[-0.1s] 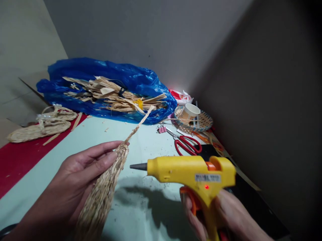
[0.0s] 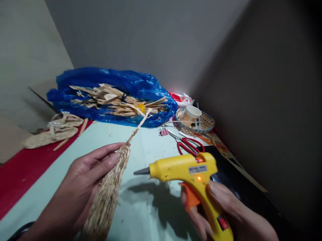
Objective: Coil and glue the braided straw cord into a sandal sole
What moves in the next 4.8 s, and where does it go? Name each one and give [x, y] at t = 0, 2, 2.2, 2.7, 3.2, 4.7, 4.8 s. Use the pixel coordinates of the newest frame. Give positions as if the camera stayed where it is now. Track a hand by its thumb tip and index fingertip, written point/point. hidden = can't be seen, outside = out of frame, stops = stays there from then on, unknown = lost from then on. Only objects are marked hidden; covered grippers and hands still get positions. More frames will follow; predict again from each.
coiled braided straw sole: [107, 192] [139, 205] [138, 205] [136, 205] [129, 205] [127, 211] [126, 212]
yellow hot glue gun: [194, 177] [141, 229] stops
right hand: [199, 184]/[185, 217] [168, 186]/[166, 190] [167, 187]/[165, 191] [160, 198]/[160, 202] [159, 200]/[155, 204] [156, 201]/[142, 200] [156, 203]/[140, 199]

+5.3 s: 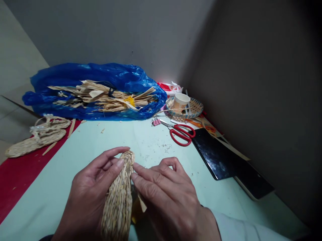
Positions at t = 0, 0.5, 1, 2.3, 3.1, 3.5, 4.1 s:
coiled braided straw sole: [119, 199] [118, 198] [119, 193] [123, 186] [128, 179] [146, 161] [146, 165]
left hand: [129, 156]/[127, 150] [128, 154]/[123, 149] [124, 152]/[118, 146] [117, 148]/[105, 135] [123, 148]/[115, 133] [71, 129]/[73, 128] [137, 152]/[139, 148]
right hand: [145, 192]/[129, 179] [146, 193]/[129, 174] [142, 190]/[119, 172] [140, 196]/[131, 167] [145, 185]/[138, 164] [162, 164]/[155, 145] [160, 166]/[155, 148]

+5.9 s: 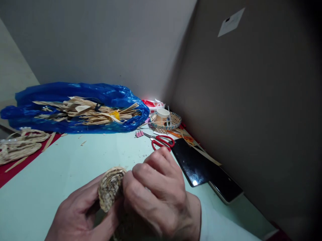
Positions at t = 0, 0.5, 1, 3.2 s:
coiled braided straw sole: [114, 197] [113, 200] [107, 196] [92, 193]
right hand: [129, 183]/[126, 195] [126, 197]/[119, 214] [153, 183]/[158, 192] [136, 164]/[133, 169]

